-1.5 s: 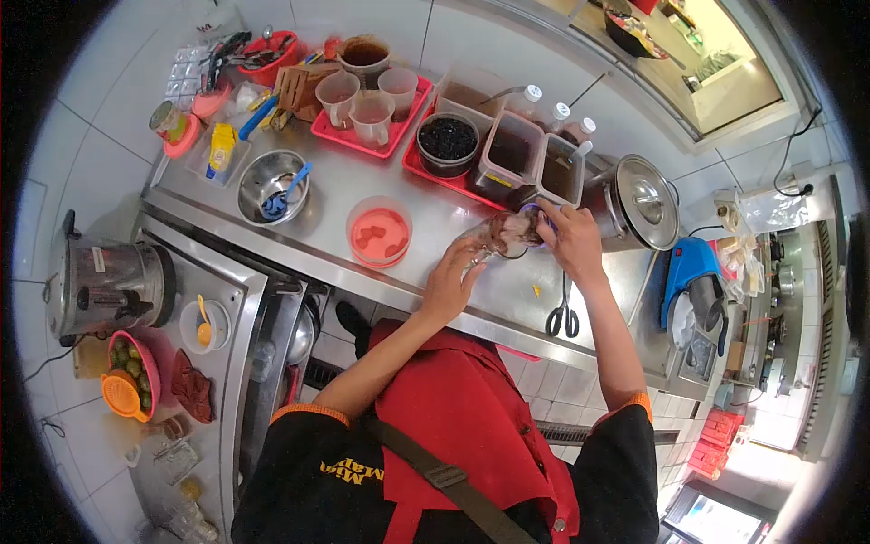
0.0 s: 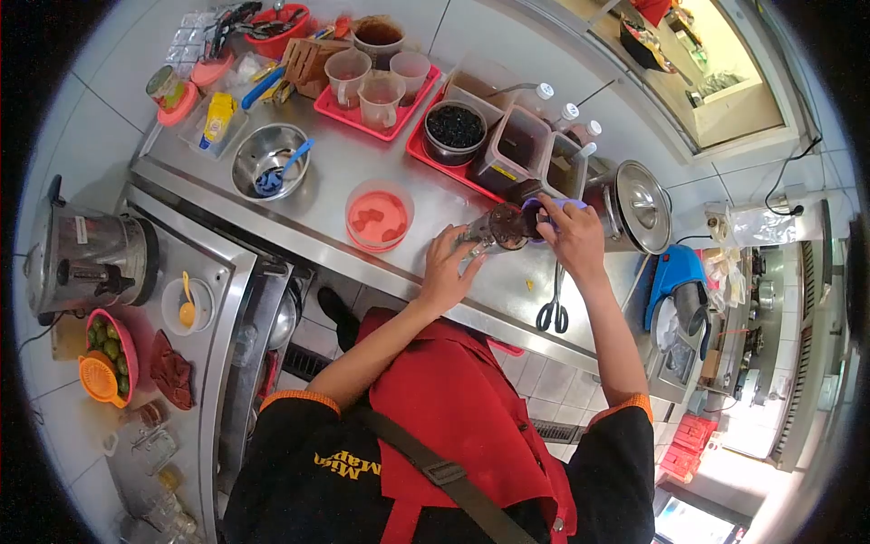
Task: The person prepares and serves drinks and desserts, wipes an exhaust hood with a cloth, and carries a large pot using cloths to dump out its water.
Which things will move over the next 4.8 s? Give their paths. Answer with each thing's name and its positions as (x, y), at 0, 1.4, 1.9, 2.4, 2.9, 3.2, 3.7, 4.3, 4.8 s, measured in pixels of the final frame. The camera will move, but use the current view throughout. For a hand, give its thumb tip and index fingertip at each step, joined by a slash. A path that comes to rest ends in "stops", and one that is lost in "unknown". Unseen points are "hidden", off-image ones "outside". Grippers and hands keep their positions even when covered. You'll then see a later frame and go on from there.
purple plastic cup: (549, 215) (555, 214) (561, 208) (553, 210) (562, 235) (559, 238) (206, 180) (213, 150) (215, 150)
clear plastic measuring jug: (381, 98) (381, 98) (381, 98) (381, 98) (381, 98) (381, 98) (381, 98) (434, 83) (574, 234)
gray-handled stirring utensil: hidden (536, 222) (522, 225) (510, 237) (590, 246) (603, 262) (417, 84) hidden hidden
left hand: (481, 260)/(476, 245) (472, 259)/(467, 249) (471, 258)/(466, 249) (471, 259)/(467, 248) (384, 246)/(385, 238) (444, 264)/(441, 234) (233, 182)/(192, 165) (226, 158)/(200, 149) (213, 183)/(180, 167)
right hand: (543, 223)/(545, 196) (539, 226)/(544, 194) (532, 229)/(533, 197) (524, 235)/(518, 204) (580, 233)/(586, 222) (586, 238)/(592, 224) (392, 110)/(408, 113) (460, 112)/(451, 113) (593, 251)/(600, 251)

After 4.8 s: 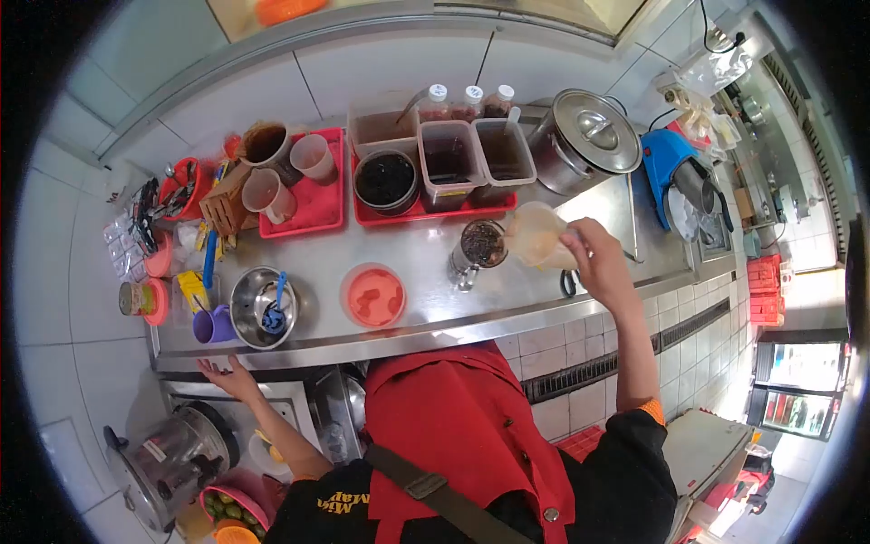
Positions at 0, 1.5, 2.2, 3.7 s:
glass mug: (477, 249) (477, 249) (477, 249) (526, 235)
clear plastic measuring jug: (538, 235) (307, 185) (305, 197) (305, 197)
long metal spoon: hidden hidden (167, 161) (509, 185)
left hand: (229, 354)/(196, 360) (146, 221)/(142, 219) (173, 156)/(173, 155) (514, 271)/(494, 275)
right hand: (566, 238)/(573, 230) (338, 189)/(337, 196) (334, 204)/(344, 189) (606, 213)/(605, 188)

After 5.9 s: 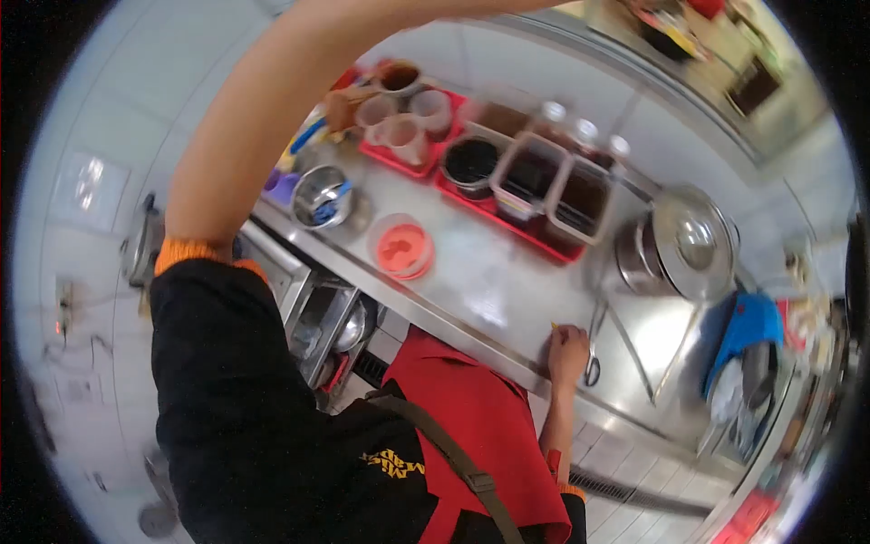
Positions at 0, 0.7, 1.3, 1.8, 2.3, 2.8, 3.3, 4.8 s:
round pink plastic tub: (402, 248) (397, 245) (367, 178) (370, 184) hidden hidden hidden hidden
black-handled scissors: (594, 354) (586, 344) (491, 184) hidden hidden hidden hidden hidden
left hand: outside (373, 243)/(369, 228) (360, 197)/(366, 197) (370, 257)/(388, 254) (556, 457)/(562, 453) outside outside outside
right hand: (559, 328)/(562, 329) (559, 357)/(594, 349) (480, 165)/(472, 161) (506, 214)/(496, 202) (554, 519)/(557, 508) outside outside outside

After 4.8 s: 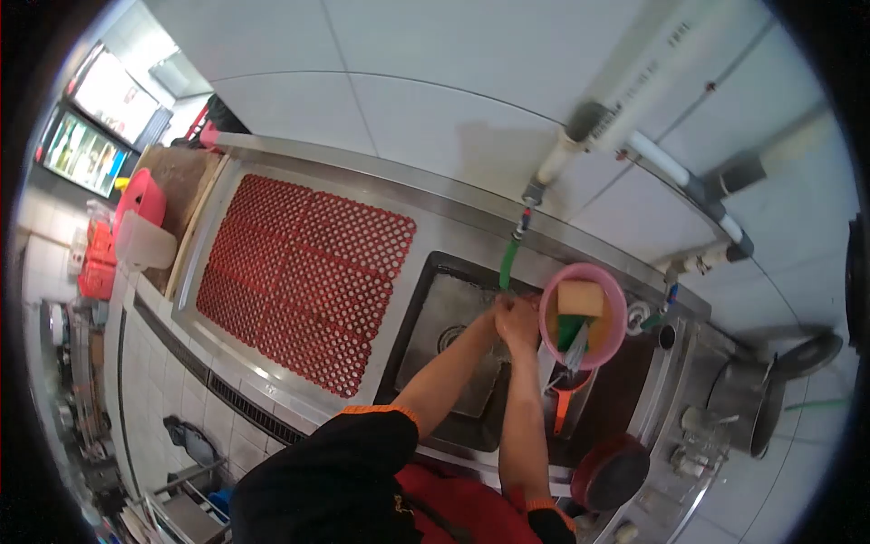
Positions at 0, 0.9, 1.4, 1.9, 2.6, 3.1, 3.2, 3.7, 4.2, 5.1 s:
left hand: (503, 287)/(513, 291) (319, 395)/(318, 392) (299, 523)/(300, 522) (259, 518)/(268, 522) (183, 472)/(186, 472) (147, 454)/(149, 454) (150, 453)/(152, 453) (143, 448)/(146, 448) (125, 469)/(128, 470) (137, 518)/(139, 518)
right hand: (503, 294)/(510, 299) (423, 339)/(444, 328) (344, 401)/(360, 389) (234, 396)/(239, 389) (140, 381)/(139, 374) (143, 374)/(147, 371) (135, 370)/(138, 366) (102, 386)/(102, 386) (108, 414)/(109, 412) (119, 466)/(120, 463)

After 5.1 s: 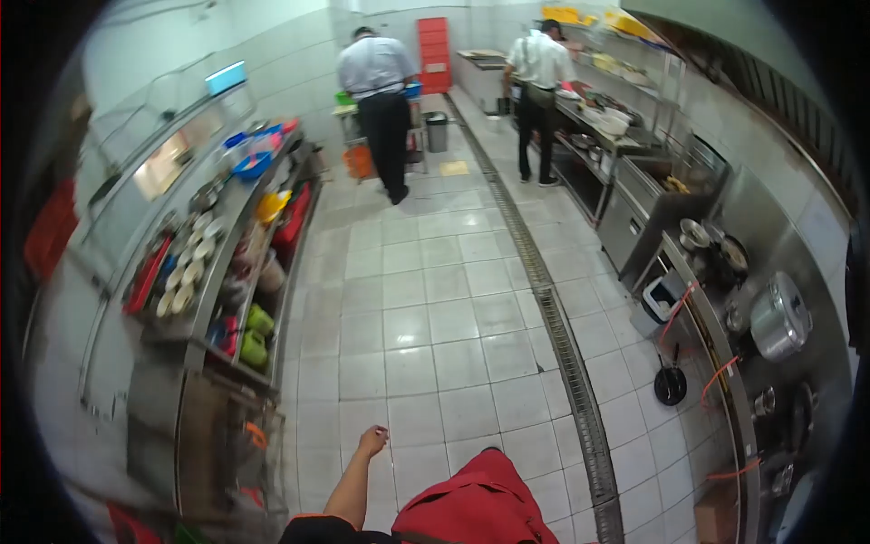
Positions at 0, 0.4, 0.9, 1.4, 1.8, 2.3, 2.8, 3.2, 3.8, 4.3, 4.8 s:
left hand: (386, 434)/(386, 434) (399, 387)/(398, 391) (398, 261)/(396, 266) (432, 195)/(431, 200) (428, 189)/(428, 194) (439, 130)/(438, 133) (454, 139)/(454, 142) (447, 118)/(446, 121) (462, 110)/(463, 113) (456, 110)/(457, 112) (434, 92)/(434, 92)
right hand: (526, 513)/(529, 519) (538, 350)/(541, 355) (506, 256)/(510, 261) (518, 217)/(521, 224) (499, 142)/(499, 143) (523, 137)/(525, 141) (496, 115)/(496, 117) (488, 111)/(488, 113) (497, 108)/(498, 109) (478, 102)/(478, 104) (489, 98)/(490, 101)

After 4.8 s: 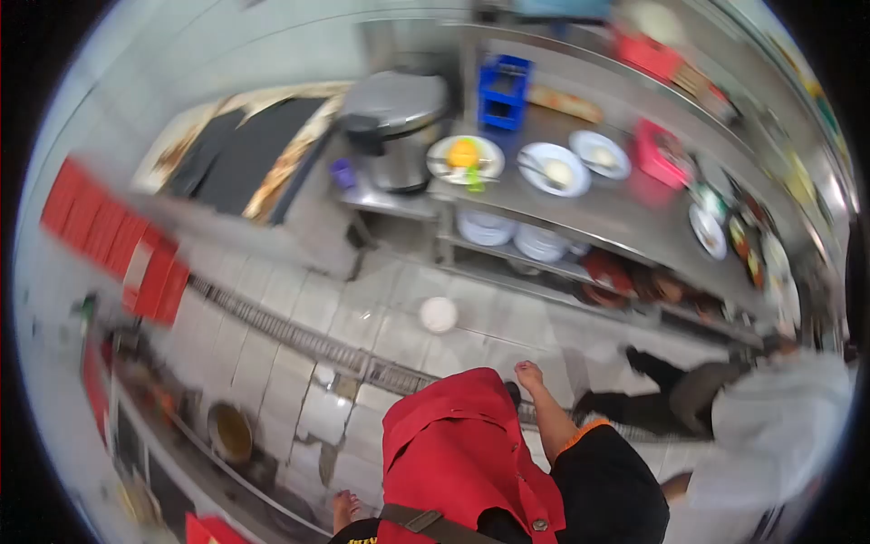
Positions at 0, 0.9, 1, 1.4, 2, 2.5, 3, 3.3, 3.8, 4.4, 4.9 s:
rice cooker lid: (394, 98) (394, 98) (394, 98) (394, 98) (394, 98) (394, 98) (394, 98) (394, 98) (387, 99) (374, 50) (393, 85)
left hand: (345, 489)/(349, 490) (580, 341)/(577, 340) (611, 334)/(610, 332) (692, 363)/(692, 364) (699, 391)/(695, 388) (619, 467)/(614, 466) (483, 442)/(477, 437) (399, 256)/(397, 252) (349, 131)/(353, 139) (322, 42)/(343, 44) (333, 103)/(344, 109)
right hand: (515, 368)/(517, 368) (594, 452)/(591, 453) (602, 448)/(599, 449) (609, 468)/(605, 466) (686, 483)/(684, 482) (702, 402)/(701, 402) (592, 376)/(590, 376) (565, 345)/(566, 346) (516, 316)/(515, 317) (450, 331)/(451, 336) (451, 351)/(457, 352)

